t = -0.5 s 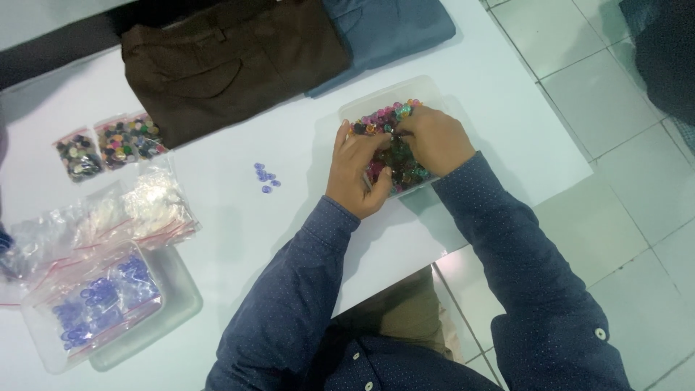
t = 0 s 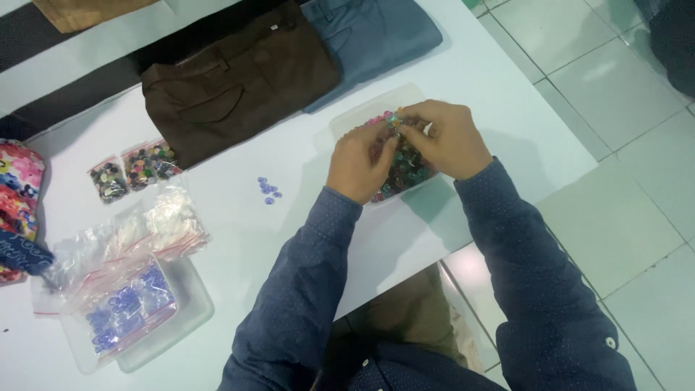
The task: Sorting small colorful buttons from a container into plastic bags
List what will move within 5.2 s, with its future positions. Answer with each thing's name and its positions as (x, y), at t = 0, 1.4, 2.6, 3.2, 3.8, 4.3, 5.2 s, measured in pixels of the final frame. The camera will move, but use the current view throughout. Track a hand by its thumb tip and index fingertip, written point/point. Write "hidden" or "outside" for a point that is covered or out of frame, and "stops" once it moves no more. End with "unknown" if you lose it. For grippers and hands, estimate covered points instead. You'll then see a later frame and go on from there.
small purple button: hidden hidden (354, 160) (263, 220) (266, 221) (266, 221) hidden
left hand: (396, 141)/(394, 131) (378, 175)/(377, 172) (341, 179)/(338, 173) (268, 225)/(266, 221) (255, 226)/(254, 216) (259, 220)/(259, 208) (256, 219)/(247, 198)
right hand: (402, 128)/(396, 113) (420, 124)/(403, 115) (357, 164)/(358, 154) (269, 223)/(265, 219) (272, 214)/(264, 212) (270, 210)/(262, 209) (268, 207)/(259, 200)

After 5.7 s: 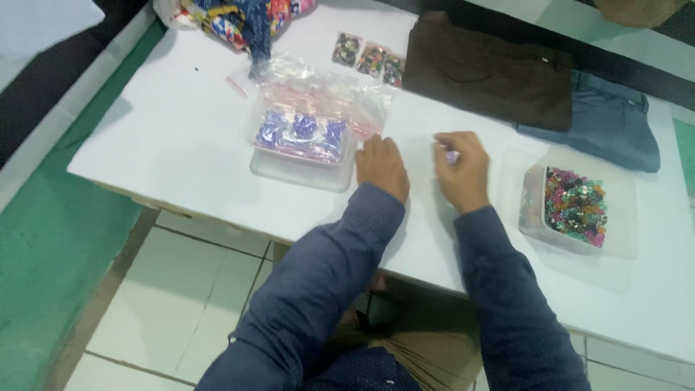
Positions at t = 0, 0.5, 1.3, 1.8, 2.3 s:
small clear plastic zip bag: hidden hidden (402, 134) (483, 78) (455, 91)
left hand: (394, 166)/(389, 151) (394, 180)/(390, 156) (404, 148)/(402, 134) (456, 94)/(460, 90) (466, 111)/(468, 108)
right hand: (438, 145)/(436, 137) (355, 134)/(354, 129) (404, 112)/(401, 108) (463, 104)/(468, 96) (470, 101)/(468, 99)

